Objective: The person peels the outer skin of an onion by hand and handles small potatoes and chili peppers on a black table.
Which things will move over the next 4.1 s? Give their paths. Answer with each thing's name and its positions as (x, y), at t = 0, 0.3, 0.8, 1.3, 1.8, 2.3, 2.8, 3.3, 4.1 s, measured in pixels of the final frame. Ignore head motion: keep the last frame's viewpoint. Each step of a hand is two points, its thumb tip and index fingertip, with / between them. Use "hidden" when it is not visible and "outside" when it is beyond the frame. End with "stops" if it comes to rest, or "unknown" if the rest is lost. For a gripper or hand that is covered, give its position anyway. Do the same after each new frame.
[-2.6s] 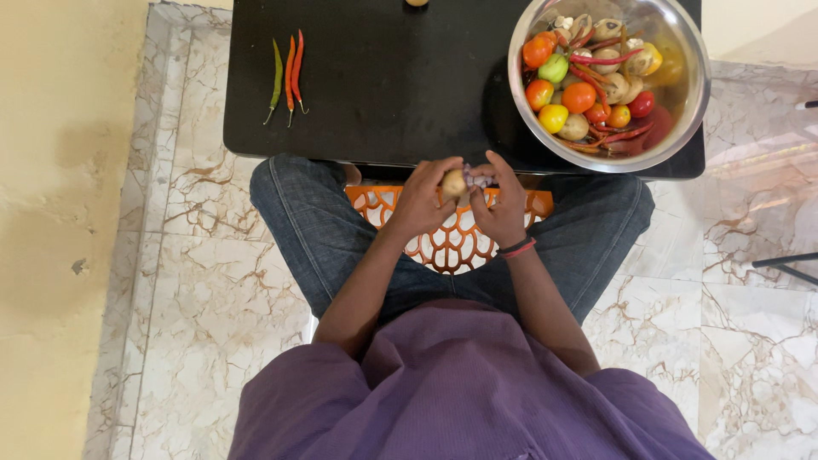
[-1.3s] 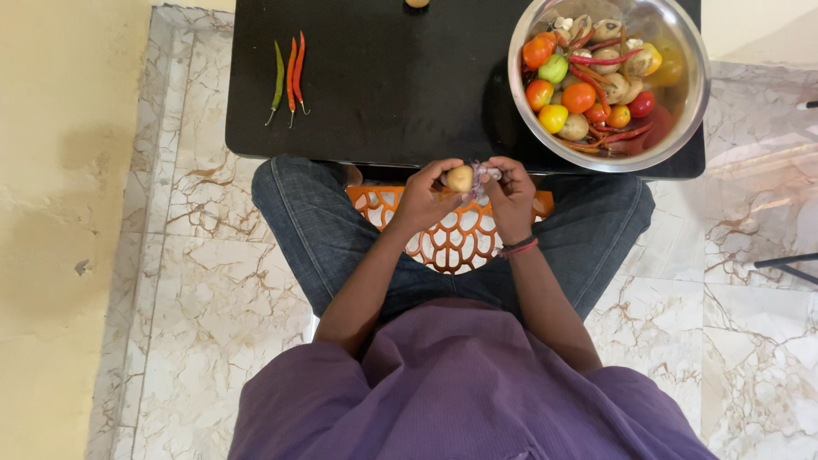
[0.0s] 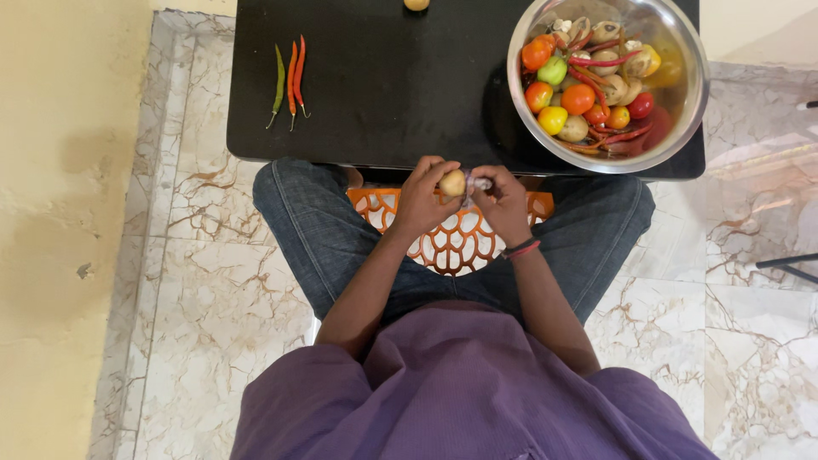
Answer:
right hand: (472, 189)/(473, 174) (478, 180)/(482, 167) (485, 178)/(488, 167) (484, 180)/(484, 168) (490, 182)/(489, 171) (479, 184)/(478, 176) (489, 181)/(491, 172) (474, 184)/(472, 169) (471, 186)/(475, 160)

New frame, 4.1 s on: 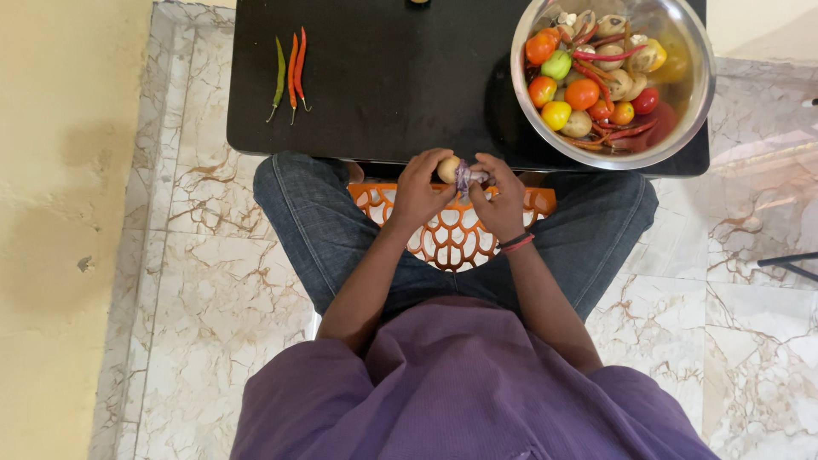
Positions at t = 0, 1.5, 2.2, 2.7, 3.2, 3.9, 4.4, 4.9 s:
small tan potato: (450, 169) (458, 177) (463, 185) (461, 176) (458, 173) stops
left hand: (457, 187)/(451, 154) (462, 192)/(462, 158) (466, 202)/(468, 161) (467, 194)/(463, 162) (466, 189)/(458, 160) stops
right hand: (473, 182)/(478, 156) (480, 176)/(476, 170) (488, 176)/(479, 169) (482, 175)/(478, 168) (490, 175)/(488, 170) (479, 177)/(476, 172) (475, 180)/(480, 150) (483, 174)/(490, 146)

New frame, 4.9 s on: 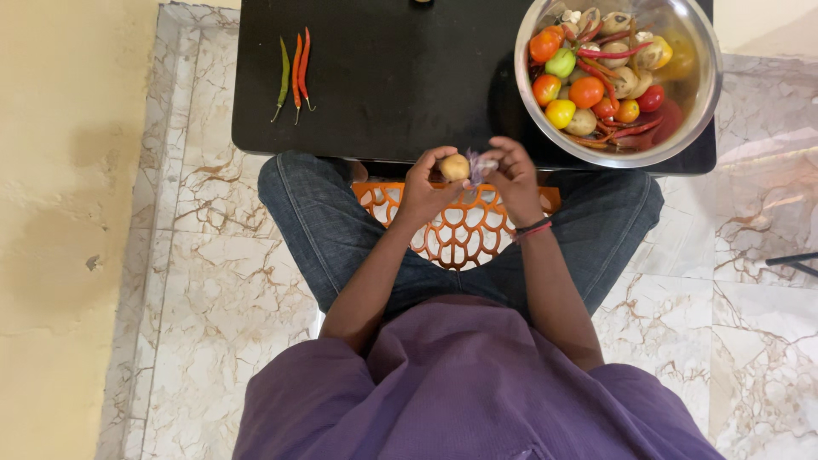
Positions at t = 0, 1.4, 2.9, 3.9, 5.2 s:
right hand: (485, 170)/(492, 142) (471, 179)/(477, 150) (489, 169)/(493, 144) (479, 178)/(481, 153) (491, 175)/(496, 151)

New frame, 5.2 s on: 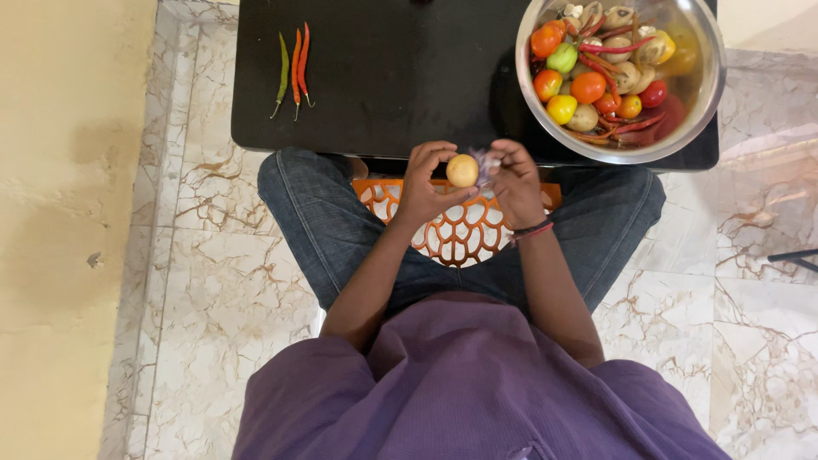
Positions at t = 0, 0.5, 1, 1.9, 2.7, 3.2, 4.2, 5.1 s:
left hand: (473, 191)/(456, 162) (473, 190)/(455, 158) (466, 184)/(454, 152) (468, 187)/(457, 150) (468, 190)/(459, 154) (462, 182)/(452, 149) (466, 179)/(454, 147) (464, 175)/(453, 144)
right hand: (492, 171)/(496, 147) (480, 172)/(480, 153) (494, 166)/(497, 144) (476, 174)/(477, 158) (479, 173)/(478, 160) (480, 168)/(479, 155) (485, 161)/(485, 146) (491, 157)/(492, 141)

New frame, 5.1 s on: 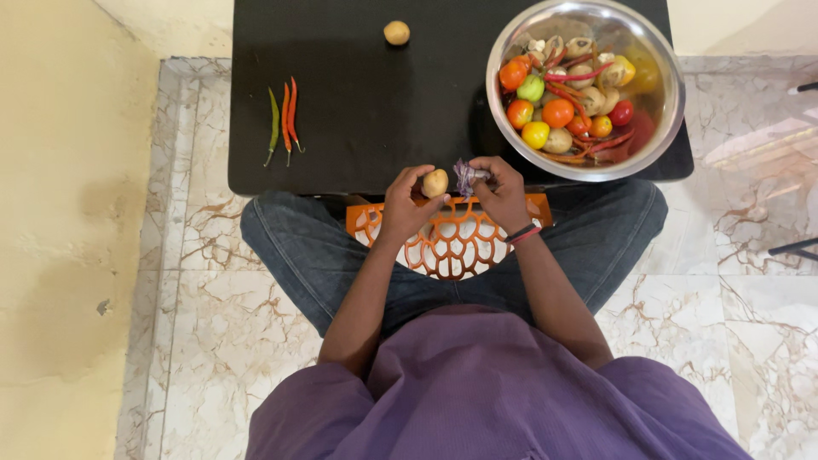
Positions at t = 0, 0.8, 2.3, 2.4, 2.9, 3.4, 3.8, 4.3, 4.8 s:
small frilly purple scrubber: (468, 176) (472, 175) (460, 179) (452, 182) (463, 178) (461, 182) (458, 178) (455, 183) (452, 186)
right hand: (473, 179)/(471, 164) (476, 176)/(476, 163) (470, 187)/(465, 173) (462, 192)/(457, 179) (473, 186)/(468, 174) (467, 190)/(462, 177) (470, 189)/(464, 176) (462, 191)/(457, 177) (461, 195)/(456, 182)

